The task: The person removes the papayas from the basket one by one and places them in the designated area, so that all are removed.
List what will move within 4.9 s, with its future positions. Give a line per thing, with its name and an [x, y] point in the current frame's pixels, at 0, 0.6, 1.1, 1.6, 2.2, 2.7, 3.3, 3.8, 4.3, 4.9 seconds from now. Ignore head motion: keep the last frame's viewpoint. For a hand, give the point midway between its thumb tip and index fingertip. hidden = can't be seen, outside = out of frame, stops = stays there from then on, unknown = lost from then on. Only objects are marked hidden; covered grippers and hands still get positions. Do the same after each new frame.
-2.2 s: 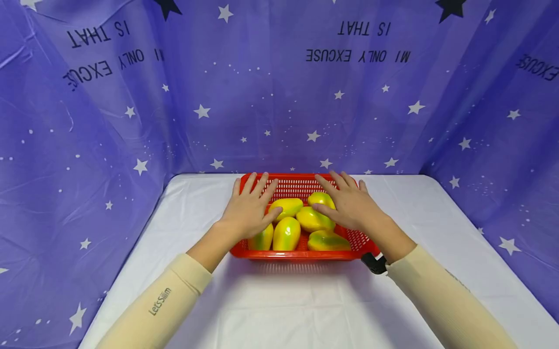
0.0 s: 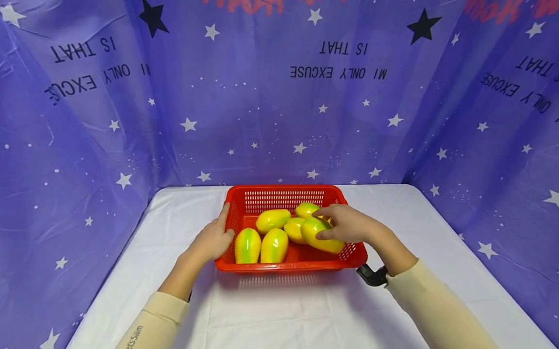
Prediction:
yellow-green papaya: [321, 236] [350, 212] [371, 207] [369, 220] [367, 226] [366, 227] [364, 222] stops
right hand: [314, 229] [344, 202] [371, 195] [369, 209] [366, 219] [366, 218] [369, 201] [338, 184] [309, 192] [295, 210]

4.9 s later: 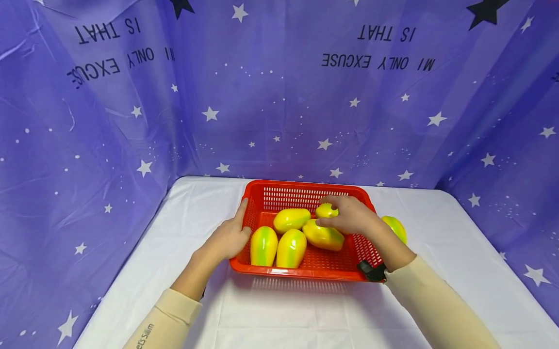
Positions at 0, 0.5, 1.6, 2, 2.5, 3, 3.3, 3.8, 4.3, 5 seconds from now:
yellow-green papaya: [323, 236] [323, 235] [324, 239] [324, 239] [324, 240] [330, 232] [338, 223] [363, 208] [385, 203] [413, 208]
right hand: [317, 212] [313, 227] [315, 233] [314, 235] [313, 237] [320, 227] [330, 216] [354, 200] [377, 193] [406, 198]

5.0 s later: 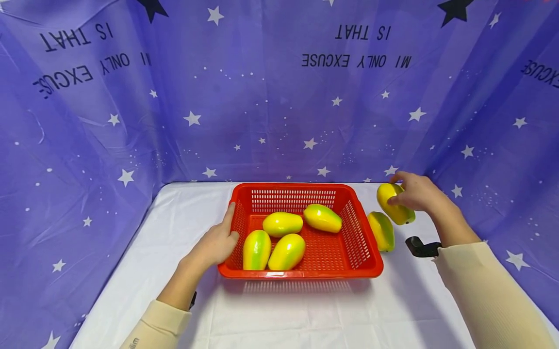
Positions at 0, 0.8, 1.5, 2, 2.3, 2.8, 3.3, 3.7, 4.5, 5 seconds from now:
yellow-green papaya: [396, 204] [403, 217] [406, 230] stops
right hand: [390, 193] [402, 209] [404, 221] [404, 223] [406, 216] [389, 206] [362, 196] [344, 192] [317, 199] [313, 206]

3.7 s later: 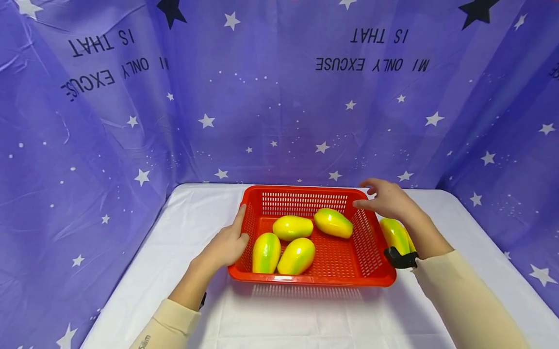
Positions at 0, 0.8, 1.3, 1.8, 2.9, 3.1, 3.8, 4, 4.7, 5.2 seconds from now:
yellow-green papaya: [334, 223] [334, 223] [333, 223] [333, 222] [334, 215] [335, 214] [347, 204] [350, 201] [371, 194] [383, 194]
right hand: [356, 197] [328, 203] [324, 210] [324, 217] [327, 209] [329, 208] [341, 196] [345, 193] [368, 185] [383, 184]

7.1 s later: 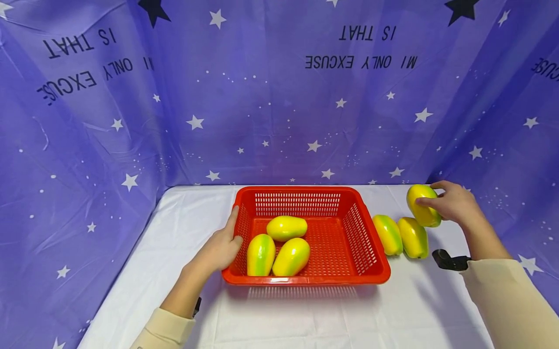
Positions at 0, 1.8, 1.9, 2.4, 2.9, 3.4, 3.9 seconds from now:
yellow-green papaya: [424, 206] [439, 238] stops
right hand: [428, 195] [445, 228] [445, 229] [445, 225] [422, 201] [388, 189] [353, 181]

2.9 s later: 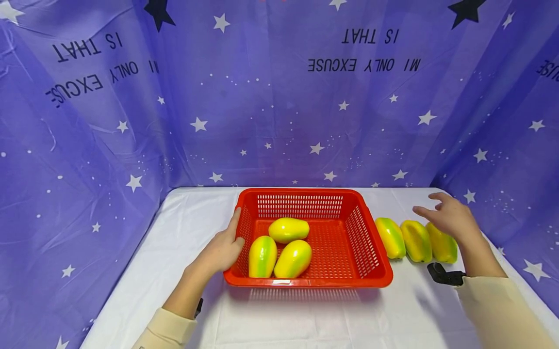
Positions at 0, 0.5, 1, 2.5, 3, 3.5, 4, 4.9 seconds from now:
yellow-green papaya: [288, 230] [288, 230] [288, 230] [288, 230] [288, 230] [287, 230] [287, 230] [304, 216]
right hand: [425, 204] [390, 192] [355, 183] [287, 205] [281, 218] [279, 230] [280, 230] [297, 212]

